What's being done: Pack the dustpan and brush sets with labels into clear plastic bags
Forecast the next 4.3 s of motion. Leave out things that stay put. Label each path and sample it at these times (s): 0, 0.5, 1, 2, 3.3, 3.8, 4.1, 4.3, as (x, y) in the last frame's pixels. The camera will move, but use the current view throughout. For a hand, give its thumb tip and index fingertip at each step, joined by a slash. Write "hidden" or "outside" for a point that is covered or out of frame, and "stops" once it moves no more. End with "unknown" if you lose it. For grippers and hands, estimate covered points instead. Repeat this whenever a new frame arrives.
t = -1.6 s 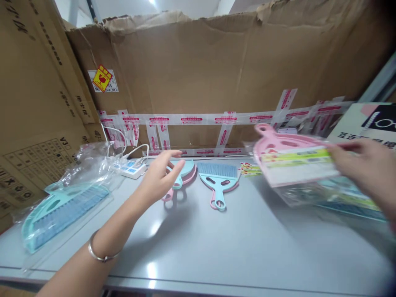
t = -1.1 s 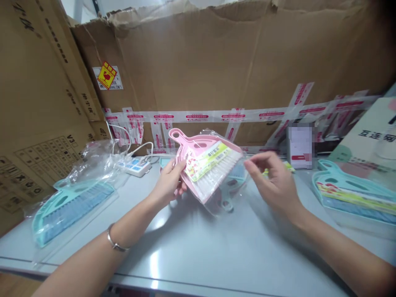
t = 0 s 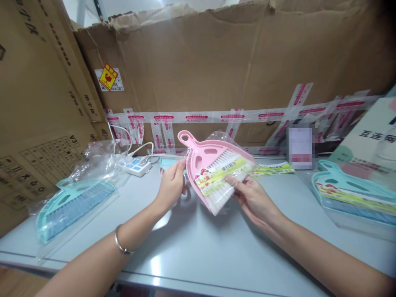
pink dustpan: (213, 170) (196, 189) (207, 182) (191, 178) (179, 169) (185, 168) stops
pink brush with white bristles: (215, 171) (200, 188) (209, 179) (196, 176) (224, 175) stops
yellow-green paper label: (222, 175) (215, 192) (229, 178) (283, 180) (283, 188) stops
clear plastic bag: (210, 161) (187, 161) (103, 147) (87, 167) stops
left hand: (186, 158)/(191, 166) (160, 142)/(166, 147) (94, 146)/(94, 148) (175, 162)/(176, 152) (188, 186)/(179, 178) (185, 172)/(182, 171) (180, 159)/(182, 163) (193, 160)/(195, 162)
right hand: (224, 175)/(226, 172) (218, 187)/(217, 176) (227, 177)/(223, 169) (272, 156)/(285, 146) (235, 172)/(223, 170) unknown

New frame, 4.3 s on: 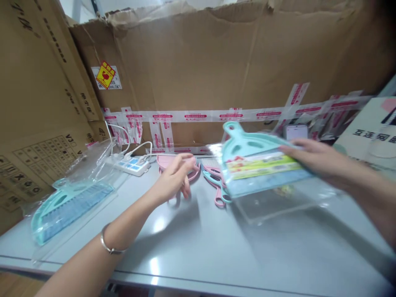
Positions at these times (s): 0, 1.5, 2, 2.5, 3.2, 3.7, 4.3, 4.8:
teal dustpan: hidden (192, 188) (206, 174) (194, 163) (172, 145) (182, 164) (156, 162) (157, 215)
teal brush with blue bristles: hidden (198, 185) (211, 173) (193, 164) (243, 134) (219, 170) (221, 167) (221, 167)
yellow-green paper label: hidden (214, 189) (224, 176) (269, 169) (276, 175) stops
clear plastic bag: hidden (129, 131) (90, 160) stops
left hand: (193, 158)/(194, 161) (96, 129)/(102, 134) (132, 136)/(124, 130) (171, 153)/(175, 142) (174, 153)/(161, 147) (191, 176)/(179, 174) (126, 139)/(125, 140) (143, 122)/(147, 124)

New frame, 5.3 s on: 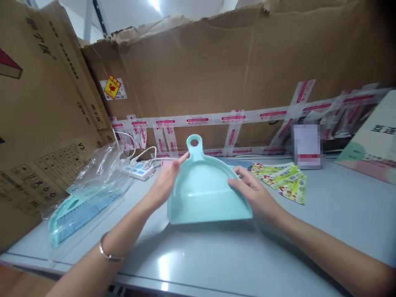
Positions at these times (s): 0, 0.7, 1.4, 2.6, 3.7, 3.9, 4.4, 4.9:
teal dustpan: (206, 190) (212, 207) (207, 183) (215, 195) (213, 191) (213, 192) (218, 208) (214, 202)
teal brush with blue bristles: (238, 167) (228, 168) (283, 136) (214, 192) (212, 189) (212, 190) (218, 205) (213, 198)
left hand: (182, 160)/(190, 154) (195, 185)/(197, 172) (180, 166)/(184, 160) (202, 179)/(204, 172) (194, 176)/(195, 174) (195, 177)/(197, 175) (202, 185)/(205, 188) (198, 181)/(201, 182)
right hand: (223, 178)/(230, 181) (234, 178)/(229, 176) (276, 139)/(270, 136) (217, 173)/(219, 165) (219, 175)/(215, 169) (217, 176)/(214, 174) (201, 165)/(208, 165) (214, 190)/(209, 173)

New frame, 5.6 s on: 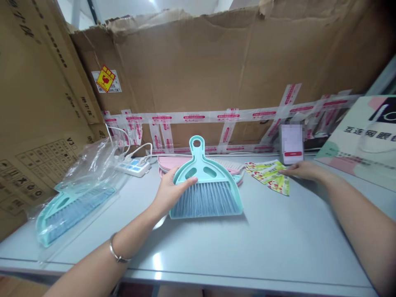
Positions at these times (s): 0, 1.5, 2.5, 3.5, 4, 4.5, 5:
teal dustpan: (204, 186) (198, 177) (195, 173) (210, 174) (211, 177) (206, 186) (209, 181)
teal brush with blue bristles: (204, 184) (198, 175) (195, 170) (210, 172) (211, 175) (207, 183) (209, 179)
yellow-green paper label: hidden hidden (199, 182) (211, 177) (215, 180) (211, 188) (210, 182)
clear plastic bag: (93, 162) (93, 162) (93, 162) (93, 162) (90, 160) (166, 135) (184, 140)
left hand: (197, 177)/(193, 167) (190, 169)/(184, 162) (190, 168)/(181, 164) (146, 148)/(140, 139) (99, 154)/(90, 152) (158, 161)/(157, 139) (172, 171)/(182, 151)

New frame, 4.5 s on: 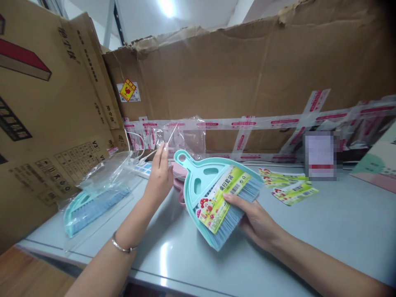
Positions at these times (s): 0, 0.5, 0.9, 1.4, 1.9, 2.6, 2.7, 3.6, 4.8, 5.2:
teal dustpan: (218, 195) (221, 190) (232, 176) (227, 182) (226, 181) (216, 176) (215, 177) (217, 186) (217, 169) (216, 169)
teal brush with blue bristles: (219, 192) (221, 188) (232, 173) (227, 179) (226, 179) (216, 174) (215, 174) (217, 183) (217, 167) (216, 167)
yellow-green paper label: (223, 198) (223, 192) (236, 181) (230, 187) (227, 186) (214, 182) (214, 182) (216, 189) (216, 173) (215, 177)
clear plastic bag: (179, 142) (197, 148) (204, 149) (206, 151) (214, 152) (209, 154) (208, 154) (215, 165) (215, 162) (215, 175)
left hand: (170, 166)/(171, 145) (184, 177)/(194, 158) (192, 188)/(203, 168) (183, 163)/(192, 162) (215, 194)/(203, 167) (205, 187)/(196, 166) (203, 186)/(195, 164) (206, 201)/(205, 171) (203, 184)/(197, 177) (202, 178)/(194, 186)
right hand: (222, 193)/(218, 184) (224, 190)/(224, 182) (233, 181)/(232, 172) (229, 185)/(229, 175) (231, 183)/(228, 177) (238, 174)/(245, 175) (241, 171)/(252, 169) (232, 179)/(231, 181) (232, 193)/(226, 177) (229, 182)/(229, 188)

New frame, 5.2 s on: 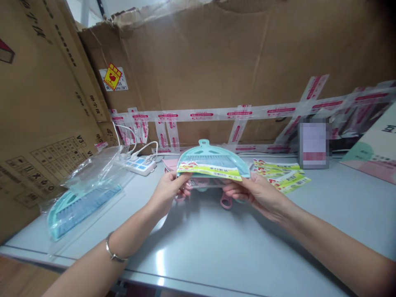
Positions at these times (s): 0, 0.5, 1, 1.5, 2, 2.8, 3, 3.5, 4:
yellow-green paper label: (209, 171) (209, 173) (201, 166) (206, 171) (205, 166) (204, 167) (202, 167) (202, 172) (208, 180)
clear plastic bag: (209, 169) (210, 169) (203, 169) (208, 171) (208, 173) (208, 163) (208, 161) (210, 161) (211, 163)
left hand: (196, 172)/(188, 180) (203, 181)/(196, 169) (192, 169)/(187, 168) (203, 182)/(197, 170) (190, 168)/(193, 180) (183, 168)/(185, 168) (181, 166)/(182, 168) (187, 170)/(174, 179) (206, 190)/(172, 154)
right hand: (225, 175)/(224, 181) (227, 175)/(226, 187) (223, 180)/(221, 189) (223, 176)/(223, 172) (224, 175)/(224, 178) (237, 186)/(237, 148) (225, 221)/(230, 156) (233, 179)/(229, 174) (239, 177)/(255, 149)

